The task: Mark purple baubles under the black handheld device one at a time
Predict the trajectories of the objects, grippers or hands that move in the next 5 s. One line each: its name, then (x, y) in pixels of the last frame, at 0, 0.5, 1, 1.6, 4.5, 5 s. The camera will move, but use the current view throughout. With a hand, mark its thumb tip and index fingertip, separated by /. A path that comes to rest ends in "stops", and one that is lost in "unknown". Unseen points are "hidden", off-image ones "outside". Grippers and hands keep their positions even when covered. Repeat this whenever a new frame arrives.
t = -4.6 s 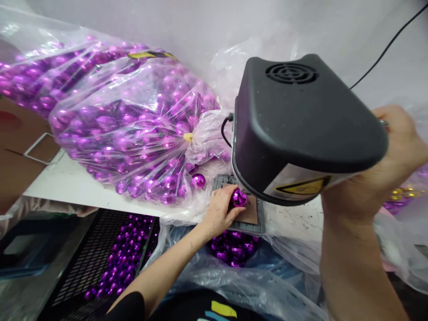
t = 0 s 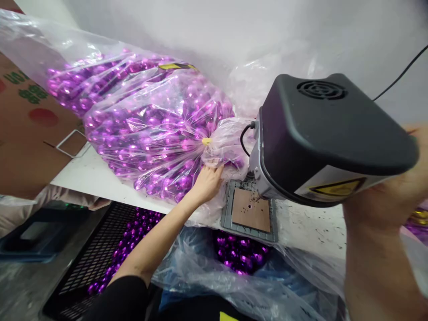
red lever handle: hidden hidden (412, 144) (408, 145) (377, 239) (413, 189)
purple bauble: hidden (223, 177) (237, 194) (248, 197) (255, 201) (247, 251)
left hand: (221, 175)/(224, 164) (225, 181)/(222, 170) (235, 198)/(237, 181) (246, 197)/(244, 187) (260, 214)/(256, 195) (233, 184)/(237, 175)

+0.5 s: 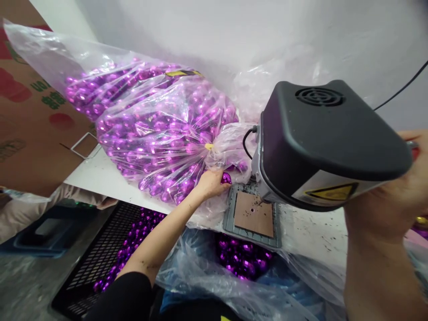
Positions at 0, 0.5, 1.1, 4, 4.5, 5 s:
red lever handle: hidden (414, 149) (410, 151) (381, 247) (414, 195) (414, 144)
purple bauble: (225, 179) (237, 196) (249, 200) (257, 204) (246, 253) hidden
left hand: (228, 184)/(225, 173) (237, 201)/(240, 184) (249, 200)/(247, 190) (262, 218)/(259, 199) (235, 187)/(239, 177) (235, 174)/(233, 165)

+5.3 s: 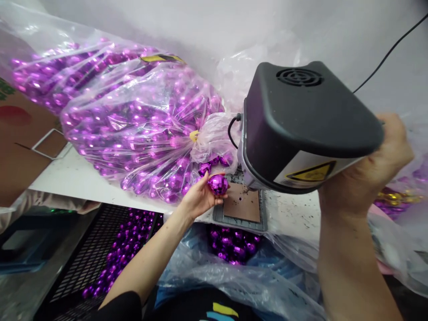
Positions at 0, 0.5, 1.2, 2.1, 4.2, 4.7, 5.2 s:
red lever handle: (380, 127) (381, 132) (382, 132) (381, 131) (333, 230) (326, 233) hidden
purple bauble: (218, 185) (234, 189) (242, 192) (239, 192) (245, 197) stops
left hand: (212, 171)/(225, 177) (239, 192)/(236, 181) (246, 200)/(244, 185) (241, 196)/(239, 183) (251, 207)/(250, 187) (252, 206)/(251, 191) (249, 205)/(247, 188)
right hand: (355, 117)/(341, 138) (369, 115)/(340, 137) (372, 117)/(337, 135) (375, 117)/(343, 139) (307, 214)/(311, 208) (298, 214)/(305, 228) unknown

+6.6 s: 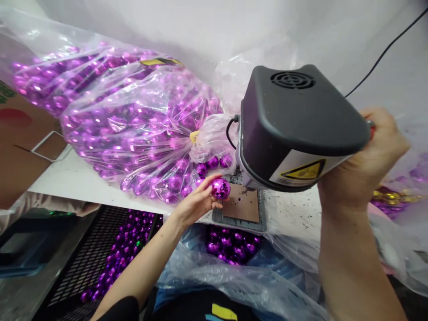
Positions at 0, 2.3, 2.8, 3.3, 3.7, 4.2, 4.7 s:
red lever handle: (370, 130) (322, 229) (337, 213) (358, 191) (380, 167) (377, 161) (379, 152)
purple bauble: (221, 188) (244, 199) (244, 198) (241, 198) (247, 243) hidden hidden
purple bauble: (203, 183) (203, 183) (203, 183) (203, 183) (203, 183) (206, 181) (227, 189)
left hand: (217, 189)/(222, 175) (248, 205)/(249, 193) (247, 205)/(249, 192) (246, 207)/(243, 190) (230, 215)/(233, 194) (212, 189)/(209, 171) (232, 193)/(229, 182)
right hand: (336, 111)/(334, 129) (294, 212)/(298, 210) unknown

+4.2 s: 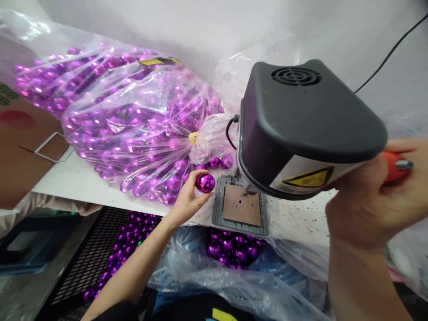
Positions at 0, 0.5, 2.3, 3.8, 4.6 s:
red lever handle: (392, 166) (393, 155) hidden (398, 183) (390, 177)
purple bauble: (205, 183) (227, 191) (245, 200) (241, 202) hidden
left hand: (212, 192)/(208, 173) (232, 196)/(229, 184) (251, 209)/(248, 192) (248, 211)/(243, 193) (222, 171)/(221, 159)
right hand: (363, 147)/(347, 152) (366, 137)/(345, 147) unknown

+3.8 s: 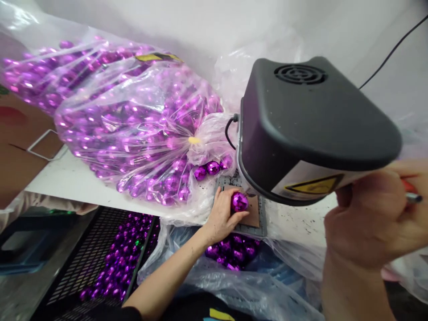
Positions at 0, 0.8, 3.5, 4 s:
red lever handle: (407, 189) (398, 182) hidden (385, 198)
purple bauble: (213, 168) (215, 166) (243, 200) hidden
left hand: (246, 212)/(241, 193) (221, 171)/(220, 158) (247, 211)/(247, 193) (227, 184)/(231, 173)
right hand: (373, 171)/(347, 171) (366, 162)/(342, 167) unknown

